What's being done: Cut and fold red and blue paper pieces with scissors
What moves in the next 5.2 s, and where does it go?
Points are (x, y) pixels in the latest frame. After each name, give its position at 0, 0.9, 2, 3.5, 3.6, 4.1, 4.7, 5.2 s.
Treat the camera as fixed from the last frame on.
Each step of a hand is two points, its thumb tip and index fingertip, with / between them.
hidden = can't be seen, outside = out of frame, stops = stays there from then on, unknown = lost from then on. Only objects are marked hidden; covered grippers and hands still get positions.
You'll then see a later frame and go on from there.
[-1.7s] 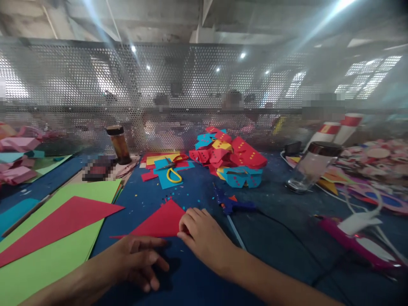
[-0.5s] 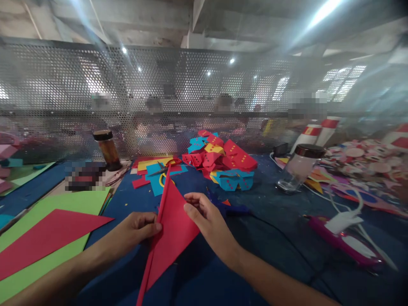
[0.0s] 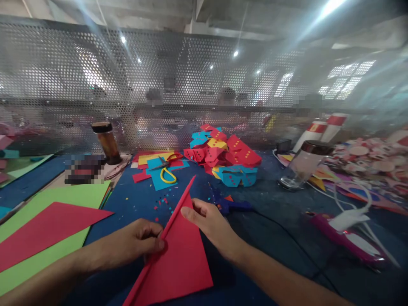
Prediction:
red folded paper: (178, 255) (165, 259) (158, 239) (161, 235) (162, 235) (162, 233) (162, 233) (161, 236)
left hand: (169, 242)/(155, 257) (162, 233)/(163, 241) (157, 222)/(158, 222) (155, 273)/(165, 245) (155, 270)/(165, 245) (158, 272)/(166, 245) (157, 271)/(166, 244) (155, 275)/(168, 247)
right hand: (181, 208)/(181, 214) (179, 223)/(175, 224) (171, 249)/(170, 246) (166, 255)/(164, 249) (166, 254)/(163, 249) (169, 252)/(164, 248) stops

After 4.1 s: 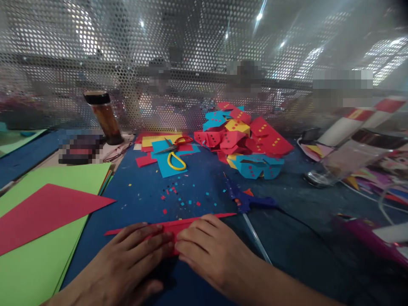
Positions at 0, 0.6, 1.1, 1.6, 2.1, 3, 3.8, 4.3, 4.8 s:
red folded paper: (172, 231) (172, 232) (171, 235) (170, 237) (170, 238) (174, 237) (175, 242) stops
left hand: (168, 280)/(178, 246) (168, 278)/(177, 245) (165, 283)/(179, 249) (164, 286)/(178, 254) (164, 281)/(180, 249) (165, 249)/(170, 256) (157, 255)/(173, 249) (149, 257)/(174, 252) (144, 266)/(174, 253)
right hand: (182, 256)/(174, 250) (182, 256)/(177, 252) (182, 255)/(177, 252) (184, 262)/(182, 260) (186, 263)/(182, 261) (183, 253)/(179, 248) (198, 254)/(185, 250) (206, 254)/(186, 252) (207, 255)/(187, 253)

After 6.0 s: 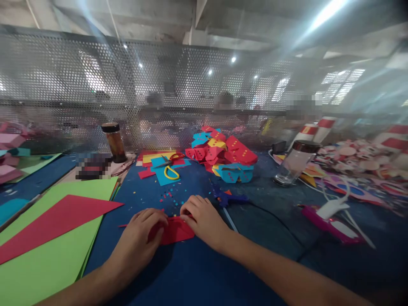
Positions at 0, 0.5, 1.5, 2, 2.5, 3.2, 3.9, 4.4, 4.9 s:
red folded paper: (174, 230) (172, 232) (167, 226) (148, 211) (144, 201) (146, 208) (138, 195) stops
yellow and red handled scissors: (170, 165) (170, 165) (170, 165) (170, 165) (170, 165) (182, 177) (204, 197) (200, 210) (193, 222)
left hand: (159, 226)/(168, 227) (159, 225)/(169, 220) (158, 217)/(157, 223) (139, 209)/(137, 215) (136, 199)/(134, 205) (138, 206)/(136, 209) (132, 198)/(130, 200) (129, 193)/(127, 196) (130, 194)/(128, 194)
right hand: (181, 215)/(182, 217) (182, 218)/(182, 220) (196, 190)/(193, 190) unknown

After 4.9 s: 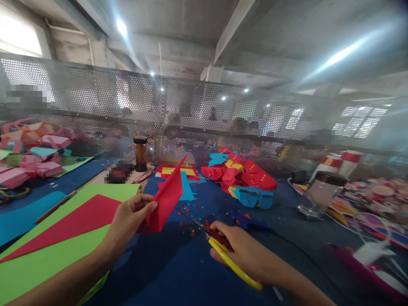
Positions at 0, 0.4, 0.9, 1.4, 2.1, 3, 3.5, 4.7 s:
red folded paper: (164, 202) (168, 207) (170, 210) stops
yellow and red handled scissors: (215, 241) (211, 245) (209, 246) stops
left hand: (160, 201)/(155, 202) (163, 206)/(157, 204) (165, 209)/(159, 206) (164, 209)/(156, 208) (163, 210)/(160, 205) stops
right hand: (213, 252)/(212, 244) (211, 264)/(211, 254) (210, 266)/(209, 258) (210, 266)/(209, 259) (210, 264)/(208, 258) (209, 262)/(209, 258) stops

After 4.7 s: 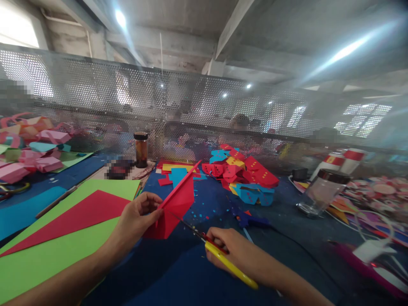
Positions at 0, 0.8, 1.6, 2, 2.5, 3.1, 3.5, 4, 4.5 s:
red folded paper: (173, 207) (172, 208) (172, 207) (172, 207) (171, 208) (171, 208) (172, 208) (171, 208) (166, 203)
yellow and red handled scissors: (209, 242) (209, 242) (207, 241) (207, 241) (207, 243) (207, 243) (206, 243) (207, 243) (233, 235)
right hand: (211, 257)/(211, 255) (210, 254)/(212, 256) (209, 253)/(213, 254) (208, 253)/(214, 255) (206, 252)/(215, 254) (204, 251)/(214, 254) (205, 250)/(214, 255) (211, 254)/(214, 258) (240, 240)/(240, 242)

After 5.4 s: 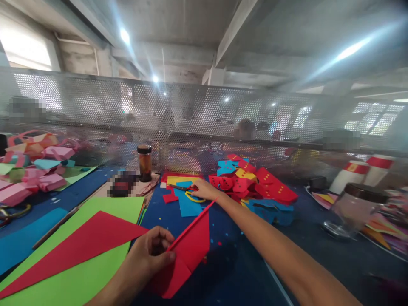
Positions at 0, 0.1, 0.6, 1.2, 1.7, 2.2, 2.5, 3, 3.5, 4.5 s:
red folded paper: (187, 253) (186, 253) (195, 283) outside outside outside outside outside outside outside
left hand: (179, 255)/(172, 244) (180, 256)/(171, 244) (186, 282)/(176, 263) (188, 292)/(187, 294) (183, 291)/(186, 292) (181, 284)/(184, 288) (184, 283)/(182, 287) (177, 287)/(187, 299) (178, 297)/outside (188, 300)/outside
right hand: (190, 192)/(190, 187) (193, 192)/(192, 188) outside (216, 281)/(215, 285) (214, 280)/(216, 289) outside outside outside outside outside

